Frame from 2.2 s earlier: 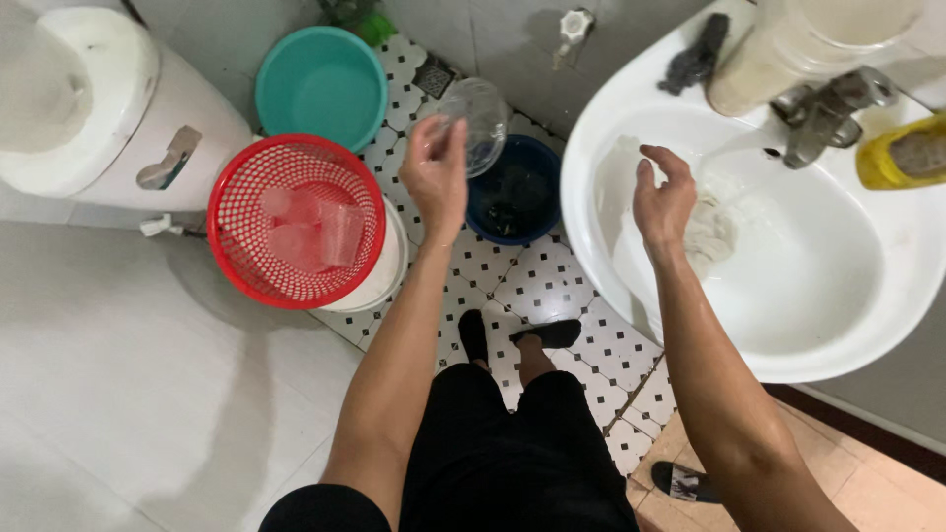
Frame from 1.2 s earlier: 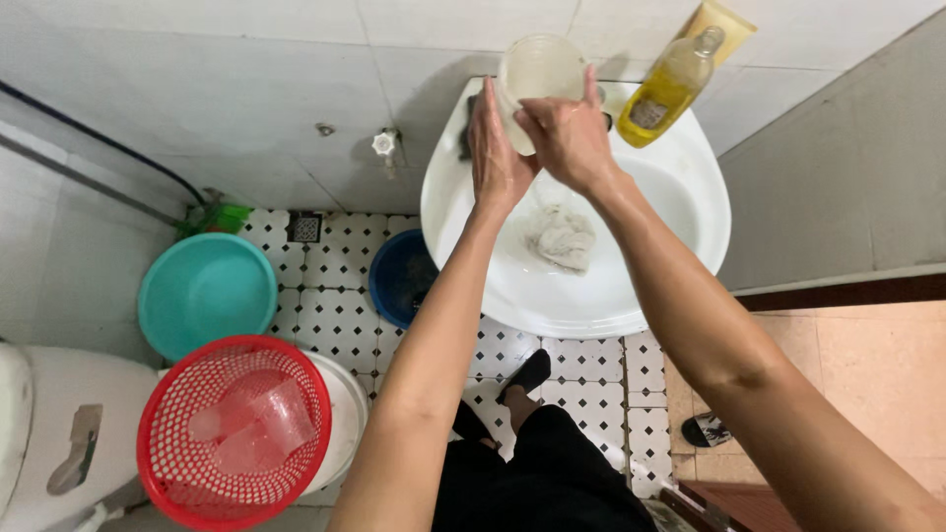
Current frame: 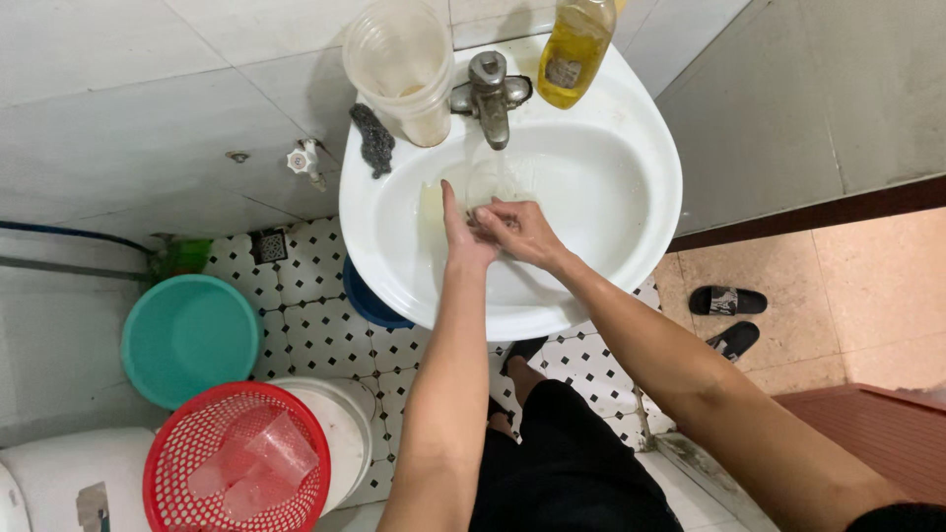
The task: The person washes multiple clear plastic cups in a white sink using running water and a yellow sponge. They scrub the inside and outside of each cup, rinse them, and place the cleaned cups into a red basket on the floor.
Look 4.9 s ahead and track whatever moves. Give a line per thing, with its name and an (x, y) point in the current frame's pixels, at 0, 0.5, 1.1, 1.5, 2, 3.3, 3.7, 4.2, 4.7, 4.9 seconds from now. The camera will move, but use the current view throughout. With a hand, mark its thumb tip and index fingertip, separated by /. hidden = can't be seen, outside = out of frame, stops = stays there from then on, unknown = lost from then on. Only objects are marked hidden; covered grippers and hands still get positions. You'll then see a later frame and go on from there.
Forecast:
clear plastic cup: (476, 195) (465, 186) (465, 178) (469, 184) (474, 173) (474, 170) (477, 164) (494, 156) (501, 163) (503, 165)
white dishcloth: (506, 192) (522, 220) (518, 195) (515, 190) (515, 221) (517, 202) (547, 132) (515, 202) (560, 164) (558, 167)
left hand: (448, 184)/(485, 200) (443, 181)/(477, 193) (458, 178)/(447, 197) (457, 176)/(442, 213) (489, 222)/(463, 189) (493, 215)/(476, 170) (491, 203)/(469, 158) (495, 203)/(489, 158) (498, 178)/(491, 144) (503, 178)/(494, 143)
right hand: (483, 215)/(477, 216) (525, 217)/(527, 227) (512, 206)/(527, 206) (510, 202)/(525, 202) (504, 218)/(516, 238) (510, 205)/(528, 216) (542, 149)/(552, 144) (515, 237)/(507, 215) (583, 178)/(578, 153) (566, 187)/(562, 169)

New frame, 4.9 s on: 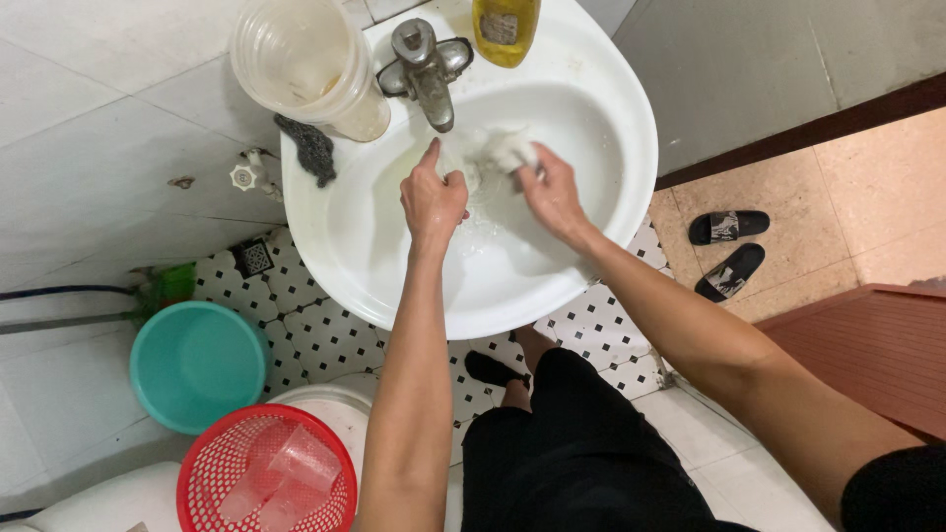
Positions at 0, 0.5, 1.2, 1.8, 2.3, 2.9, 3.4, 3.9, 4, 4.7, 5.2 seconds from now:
clear plastic cup: (436, 180) (414, 190) (444, 197) (440, 197) (437, 203) (431, 195) (417, 193) (436, 192) (438, 187) (402, 217) (385, 213)
white dishcloth: (510, 151) (458, 196) (428, 184) (425, 188) (433, 194) (430, 202) (435, 198) (507, 155) (507, 155) (484, 161) (470, 180)
left hand: (451, 177)/(435, 139) (429, 182)/(427, 185) (396, 175)/(417, 173) (398, 159)/(417, 169) (389, 148)/(397, 163) (396, 186)/(436, 176) (395, 176)/(414, 176) (400, 185)/(446, 174) (416, 195)/(454, 190) (366, 208)/(321, 208) (386, 250)/(315, 220)
right hand: (523, 171)/(516, 150) (451, 214)/(443, 197) (434, 196)/(424, 187) (432, 208)/(419, 185) (450, 225)/(433, 204) (430, 200)/(417, 202) (440, 227)/(412, 213) (454, 199)/(446, 169) (447, 193)/(437, 175) (473, 166)/(468, 168) (455, 150)/(450, 170)

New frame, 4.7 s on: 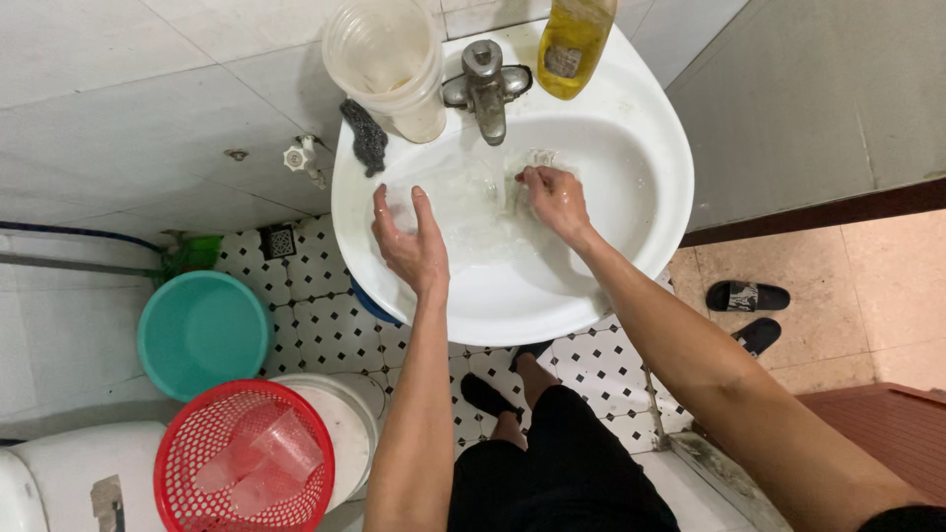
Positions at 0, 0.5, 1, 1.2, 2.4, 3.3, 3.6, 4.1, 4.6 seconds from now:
clear plastic cup: (451, 207) (440, 197) (438, 208) (451, 202) (490, 207) (493, 194) (491, 198) (490, 201) (496, 213)
white dishcloth: (535, 171) (515, 190) (496, 179) (513, 169) (465, 197) (487, 192) (494, 206) (497, 211) (491, 221)
left hand: (422, 191)/(378, 185) (433, 232)/(375, 192) (380, 206)/(379, 204) (402, 201)/(404, 203) (447, 162)/(450, 170) (457, 168)/(478, 181) (447, 197)/(478, 178) (448, 182)/(483, 187) (447, 183)/(461, 198)
right hand: (523, 175)/(518, 177) (506, 159)/(497, 178) (481, 190)/(496, 179) (501, 168)/(513, 180) (479, 210)/(461, 187) (489, 211)/(466, 182) (466, 207)/(448, 192) (475, 198)/(469, 197) (490, 223)/(469, 205)

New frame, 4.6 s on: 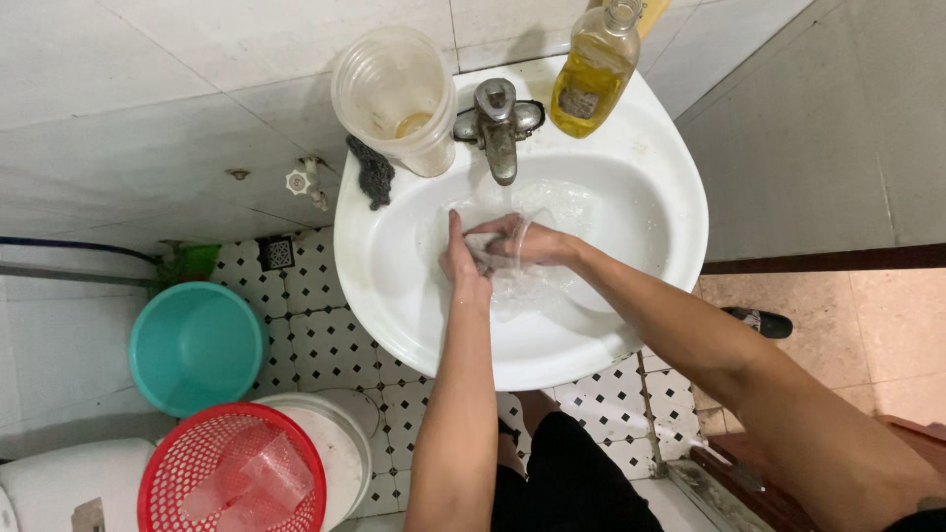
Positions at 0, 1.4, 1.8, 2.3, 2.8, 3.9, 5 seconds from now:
clear plastic cup: (497, 244) (503, 278) (650, 448) (508, 261) (488, 229) (486, 220) (478, 229)
white dishcloth: (491, 251) (557, 259) (549, 251) (539, 241) (511, 239) stops
left hand: (448, 213)/(461, 226) (436, 223)/(498, 217) (471, 300)/(654, 276) (443, 255)/(484, 260) (452, 240)/(461, 229) (446, 219)/(496, 239) (447, 231)/(451, 227)
right hand: (490, 254)/(469, 234) (545, 269)/(544, 262) (551, 283)/(552, 264) (541, 245)/(547, 235) (512, 221)/(503, 194) (518, 230)/(515, 232) (506, 232)/(492, 220)

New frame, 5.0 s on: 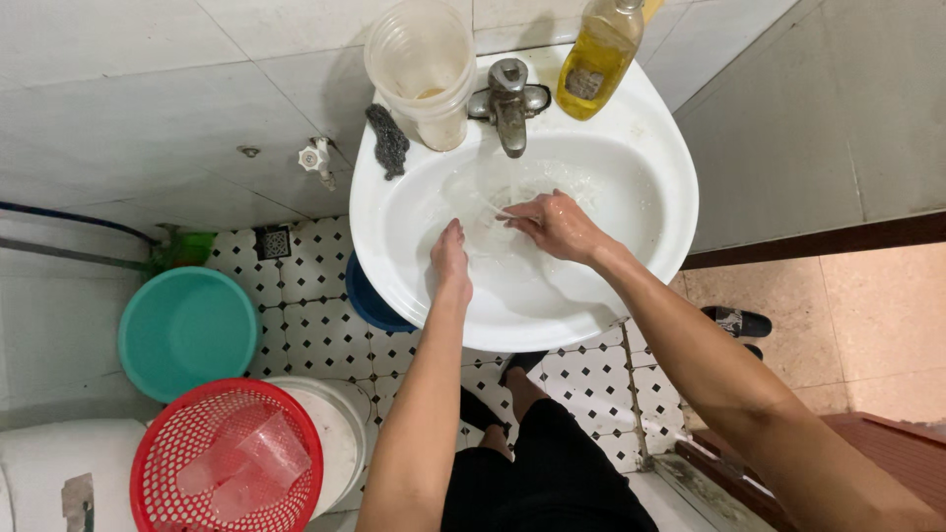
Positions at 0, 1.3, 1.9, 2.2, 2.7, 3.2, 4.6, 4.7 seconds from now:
clear plastic cup: (485, 219) (255, 402) (283, 452) (273, 460) stops
stained clear plastic cup: (421, 66) (421, 66) (421, 66) (421, 66) (442, 23) (509, 206) (481, 201) (480, 201)
white dishcloth: (525, 211) (525, 211) (525, 211) (525, 211) (525, 211) (525, 211) (507, 227) (503, 235)
left hand: (454, 222)/(456, 220) (226, 436)/(214, 465) (252, 388)/(244, 388) (368, 217)/(333, 194) (448, 111)/(358, 80) (439, 160)/(356, 140) (492, 195)/(498, 202) (481, 200)/(496, 201)
right hand: (517, 215)/(503, 204) (353, 254)/(342, 251) (343, 287)/(332, 280) (376, 132)/(366, 100) (467, 51)/(459, 32) (533, 207)/(526, 195) (514, 237)/(502, 224) (501, 236)/(488, 219)

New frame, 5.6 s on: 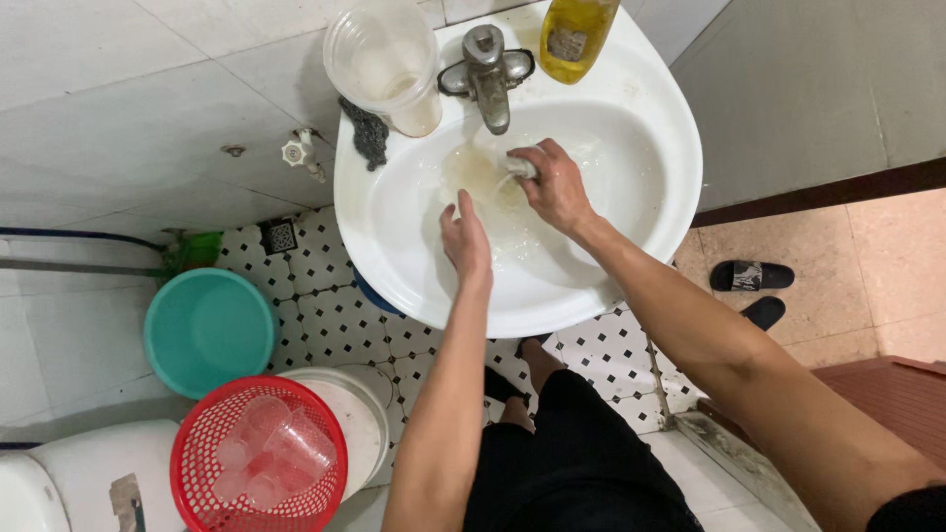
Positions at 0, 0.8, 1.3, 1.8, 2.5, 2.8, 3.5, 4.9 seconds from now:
stained clear plastic cup: (480, 180) (473, 189) (481, 183) (462, 193) (470, 194) (457, 189) (468, 194) (485, 164)
white dishcloth: (519, 167) (463, 198) (471, 203) (510, 165) (514, 153) (488, 167) (519, 165) (481, 181)
left hand: (462, 193)/(450, 204) (447, 193)/(472, 187) (440, 190)/(476, 188) (475, 194)/(472, 181) (412, 199)/(462, 197) (451, 187)/(469, 177) (456, 192)/(457, 188) (445, 175)/(468, 160)
right hand: (515, 181)/(508, 152) (483, 216)/(477, 192) (483, 222)/(471, 202) (508, 163)/(513, 154) (521, 148)/(519, 147) (492, 177)/(489, 168) (521, 146)/(520, 149) (487, 214)/(478, 190)

